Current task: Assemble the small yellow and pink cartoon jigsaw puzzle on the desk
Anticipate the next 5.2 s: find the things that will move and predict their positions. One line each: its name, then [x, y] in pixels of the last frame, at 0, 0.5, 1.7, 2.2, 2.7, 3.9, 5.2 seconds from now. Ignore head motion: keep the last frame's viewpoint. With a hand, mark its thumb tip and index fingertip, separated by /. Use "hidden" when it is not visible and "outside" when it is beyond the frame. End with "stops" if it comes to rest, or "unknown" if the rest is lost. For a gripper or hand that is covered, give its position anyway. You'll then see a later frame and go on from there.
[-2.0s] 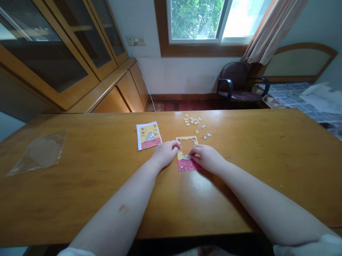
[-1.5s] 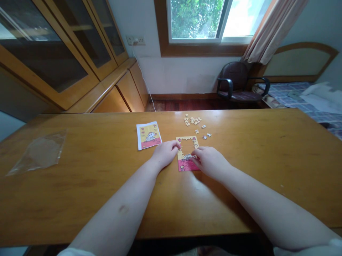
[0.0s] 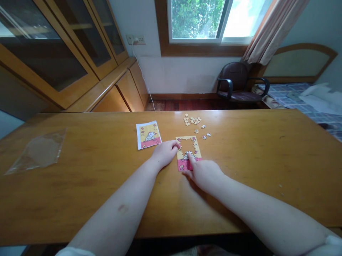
small jigsaw piece: [208, 134] [208, 134] [208, 134] hidden hidden [210, 139] [212, 143]
right hand: [184, 170]/[190, 153] [183, 169]/[189, 153] [202, 147]/[204, 139] [199, 138]/[204, 126] [196, 141]/[195, 132] [212, 140]/[210, 139] [213, 145]/[214, 145]

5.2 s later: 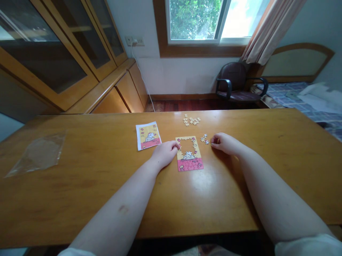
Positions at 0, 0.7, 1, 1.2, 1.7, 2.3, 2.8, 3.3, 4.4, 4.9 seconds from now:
small jigsaw piece: [211, 143] [194, 151] [192, 152] stops
small jigsaw piece: [207, 142] [207, 142] [207, 142] [207, 142] [207, 142] [207, 142] [207, 142] [207, 142] [207, 144] [195, 153]
right hand: [213, 145]/[213, 145] [196, 151]/[195, 151] [194, 152]/[192, 151] [194, 153]/[192, 152] [194, 152]/[191, 151] [202, 152]/[196, 153] [199, 162]/[194, 156] [197, 159]/[195, 156] [208, 145]/[209, 144] [197, 153]/[195, 153]

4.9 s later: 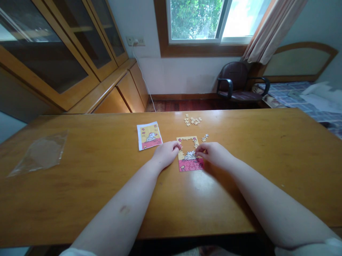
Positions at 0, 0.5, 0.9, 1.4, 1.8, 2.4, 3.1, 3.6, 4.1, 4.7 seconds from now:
small jigsaw piece: [197, 154] [194, 154] [194, 157] [193, 154] [191, 152] [189, 150] stops
right hand: [198, 154]/[197, 153] [194, 154]/[196, 154] [195, 170]/[196, 159] [191, 176]/[194, 156] [191, 170]/[193, 153] [189, 165]/[191, 150] [189, 163]/[190, 148] [187, 162]/[190, 148] [200, 149]/[203, 141] [208, 139]/[207, 136]

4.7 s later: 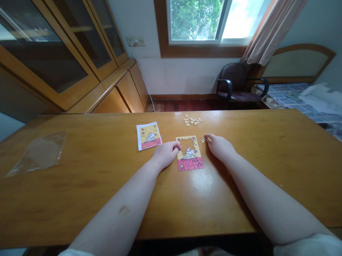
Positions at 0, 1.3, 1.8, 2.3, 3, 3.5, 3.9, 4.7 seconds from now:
small jigsaw piece: [206, 137] [206, 142] [205, 145] [205, 144] [204, 150] [197, 154] stops
right hand: [207, 139]/[206, 137] [209, 144]/[209, 146] [207, 148]/[209, 148] [207, 146]/[206, 143] [207, 153]/[204, 151] [199, 155]/[199, 154] [197, 156]/[197, 156] [196, 155]/[196, 156]

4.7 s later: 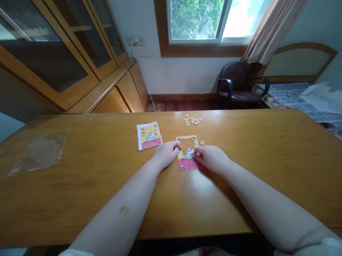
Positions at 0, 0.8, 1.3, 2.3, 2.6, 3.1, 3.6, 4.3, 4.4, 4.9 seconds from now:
small jigsaw piece: [202, 142] [202, 142] [202, 142] [202, 142] [202, 142] [202, 142] [202, 142] [202, 142] [203, 144] [204, 150]
right hand: [196, 155]/[196, 156] [194, 174]/[195, 154] [190, 169]/[194, 150] [188, 164]/[193, 148] [187, 163]/[192, 148] [188, 163]/[194, 148] [190, 161]/[196, 149] [203, 143]/[203, 142] [204, 144]/[204, 143] [206, 151]/[209, 153]

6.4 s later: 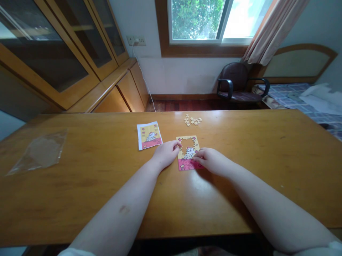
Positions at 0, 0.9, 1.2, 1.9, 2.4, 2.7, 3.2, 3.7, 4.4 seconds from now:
small jigsaw piece: [193, 158] [191, 158] [190, 160] [187, 156] [185, 154] stops
left hand: [178, 147]/[181, 147] [178, 147]/[181, 147] [178, 147]/[181, 147] [178, 149]/[182, 149] [178, 148]/[182, 149] [178, 148]/[182, 149] [178, 151]/[182, 151] [179, 154]/[184, 154] [180, 154]/[184, 155]
right hand: [194, 158]/[196, 164] [191, 167]/[194, 163] [189, 181]/[191, 162] [186, 174]/[189, 157] [184, 170]/[188, 155] [185, 169]/[187, 154] [185, 168]/[187, 154] [184, 166]/[186, 154] [186, 161]/[187, 156]

